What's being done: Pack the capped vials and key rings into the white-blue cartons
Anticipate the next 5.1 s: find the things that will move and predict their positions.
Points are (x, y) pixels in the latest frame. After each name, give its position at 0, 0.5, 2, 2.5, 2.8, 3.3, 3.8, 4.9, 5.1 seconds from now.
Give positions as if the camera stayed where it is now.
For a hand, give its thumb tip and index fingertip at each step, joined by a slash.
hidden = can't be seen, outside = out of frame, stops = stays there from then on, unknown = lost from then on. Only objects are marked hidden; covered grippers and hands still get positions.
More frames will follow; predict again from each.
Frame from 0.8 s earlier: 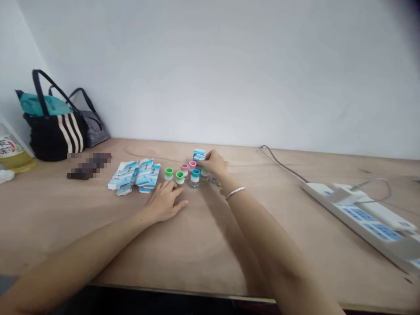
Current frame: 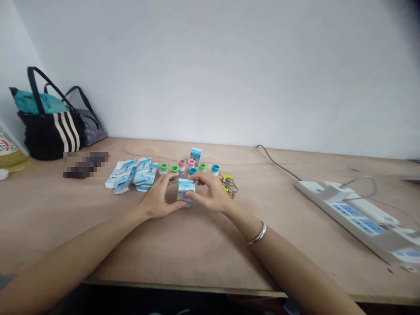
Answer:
white-blue carton with pink print: (186, 191) (185, 198) (188, 199) (183, 202) (182, 205) (183, 204) (178, 204) (185, 206) (186, 204)
pink-capped vial: hidden hidden hidden (212, 191) (207, 180) (203, 179) stops
key ring with yellow tag: hidden hidden hidden (207, 205) (207, 205) (207, 204) (227, 187) stops
left hand: (184, 202)/(179, 175) (184, 204)/(177, 185) (184, 204)/(188, 191) (181, 206)/(187, 195) (178, 211)/(187, 196) (179, 211)/(187, 195) (168, 211)/(180, 191) (174, 199)/(181, 193) (166, 197)/(180, 189)
right hand: (188, 191)/(189, 180) (184, 191)/(187, 187) (199, 203)/(197, 206) (224, 184)/(221, 185) (213, 177)/(211, 176) (214, 209)/(217, 209) (229, 182)/(232, 184) (191, 214)/(196, 206) (192, 210)/(194, 201)

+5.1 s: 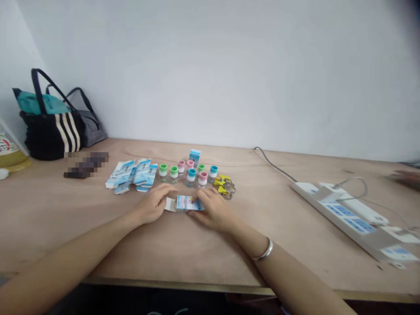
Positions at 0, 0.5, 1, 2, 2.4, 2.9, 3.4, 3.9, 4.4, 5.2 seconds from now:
white-blue carton with pink print: (186, 204) (186, 208) (185, 204) (140, 172) (136, 173) stops
white-blue carton: (194, 157) (194, 157) (194, 157) (194, 157) (196, 156) (196, 155) (184, 198) (186, 195) (187, 196) (178, 198)
left hand: (166, 196)/(180, 189) (179, 213)/(186, 210) (178, 196)/(184, 193) (149, 172)/(152, 169) (182, 220)/(186, 214) (179, 207)/(176, 198) (183, 204)/(185, 184) (184, 209)/(183, 179) (189, 209)/(188, 185) (186, 206)/(186, 184)
right hand: (191, 210)/(194, 201) (193, 219)/(185, 212) (196, 198)/(197, 200) (201, 172)/(200, 173) (197, 157)/(198, 147) (201, 159)/(205, 145) (185, 197)/(185, 187) (195, 175)/(192, 171) (192, 184)/(191, 177) (191, 200)/(189, 200)

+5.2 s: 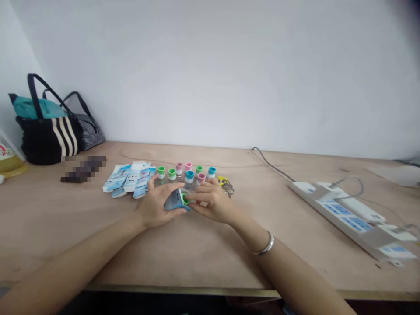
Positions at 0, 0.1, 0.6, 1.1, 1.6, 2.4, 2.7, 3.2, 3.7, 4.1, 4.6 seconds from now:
white-blue carton: (176, 200) (176, 204) (180, 208) (179, 208) (178, 204) (186, 202) (186, 202) (185, 201) (185, 209) (187, 200) (187, 208)
green-capped vial: (185, 199) (189, 198) (210, 190) (204, 181) stops
key ring with yellow tag: hidden hidden (210, 212) (210, 212) (210, 212) (221, 186) hidden hidden hidden hidden hidden
left hand: (184, 209)/(183, 186) (184, 212)/(187, 188) (182, 213)/(189, 193) (181, 214)/(187, 194) (174, 209)/(183, 191) (175, 211)/(181, 187) (180, 210)/(182, 191) (171, 194)/(178, 186) (173, 215)/(183, 210) (176, 194)/(183, 183) (179, 202)/(177, 204)
right hand: (189, 202)/(187, 202) (186, 207)/(188, 209) (215, 186)/(217, 188) (210, 181)/(207, 179) (214, 216)/(218, 214) (221, 176)/(222, 177) (190, 202)/(189, 194) (189, 206)/(185, 197) (193, 219)/(182, 213) (197, 191)/(197, 189) (200, 203)/(200, 204)

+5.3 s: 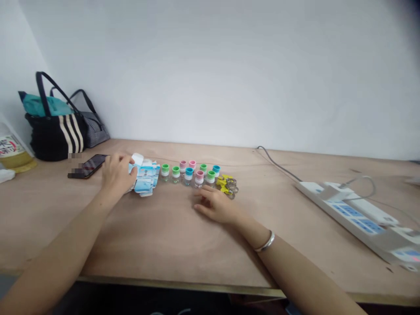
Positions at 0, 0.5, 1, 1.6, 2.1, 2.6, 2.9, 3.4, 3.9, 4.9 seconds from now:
white-blue carton: (135, 166) (132, 173) (132, 173) (135, 172) (190, 186) (193, 197) (193, 197) (193, 199) (196, 201) (195, 202)
left hand: (135, 164)/(133, 161) (185, 218)/(185, 194) (183, 208)/(185, 187) (148, 177)/(147, 164) (177, 199)/(193, 196) (180, 208)/(184, 183) (173, 198)/(176, 183) (175, 197)/(178, 186) (171, 195)/(179, 187) (182, 198)/(184, 190)
right hand: (197, 205)/(193, 197) (194, 215)/(186, 198) (192, 216)/(185, 198) (193, 215)/(185, 199) (216, 174)/(202, 174) (195, 205)/(196, 184) (193, 205)/(192, 188) (192, 207)/(193, 191) (195, 207)/(195, 192) (193, 211)/(192, 193)

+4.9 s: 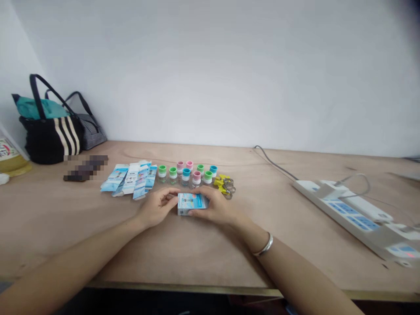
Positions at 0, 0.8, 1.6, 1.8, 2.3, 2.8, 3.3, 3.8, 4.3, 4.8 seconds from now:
white-blue carton with pink print: (132, 178) (132, 178) (135, 176) (144, 164) (184, 208) (188, 210) (191, 202) (190, 204) (190, 203) (193, 191)
white-blue carton: (192, 203) (208, 172) (239, 170) stops
left hand: (179, 199)/(182, 191) (179, 201)/(182, 185) (140, 185)/(155, 170) (142, 177)/(157, 161) (168, 193)/(173, 184) (175, 200)/(179, 192) (178, 203)/(180, 199) (178, 199)/(178, 192) (183, 217)/(185, 186) (182, 206)/(181, 182)
right hand: (190, 212)/(189, 194) (201, 186)/(207, 173) (215, 180)/(216, 172) (196, 200)/(192, 190) (191, 229)/(187, 186) (189, 232)/(182, 195) (188, 213)/(187, 193) (186, 214)/(184, 190) (185, 212)/(183, 191) (193, 198)/(197, 175)

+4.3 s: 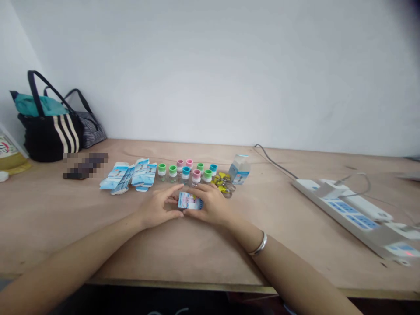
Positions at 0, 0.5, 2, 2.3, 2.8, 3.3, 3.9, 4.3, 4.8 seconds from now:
white-blue carton with pink print: (190, 201) (193, 189) (248, 179) stops
white-blue carton: (141, 172) (141, 172) (141, 172) (143, 168) (184, 205) (190, 201) stops
left hand: (183, 215)/(185, 185) (181, 204)/(180, 180) (149, 180)/(147, 162) (138, 177)/(145, 157) (176, 195)/(178, 187) (175, 201)/(178, 194) (178, 195)/(178, 188) (180, 198)/(180, 191) (183, 207)/(184, 191)
right hand: (185, 210)/(183, 189) (193, 196)/(197, 173) (195, 196)/(196, 197) (194, 196)/(195, 196) (192, 212)/(184, 181) (189, 216)/(196, 199) (187, 211)/(188, 190) (186, 213)/(187, 191) (186, 213)/(184, 192)

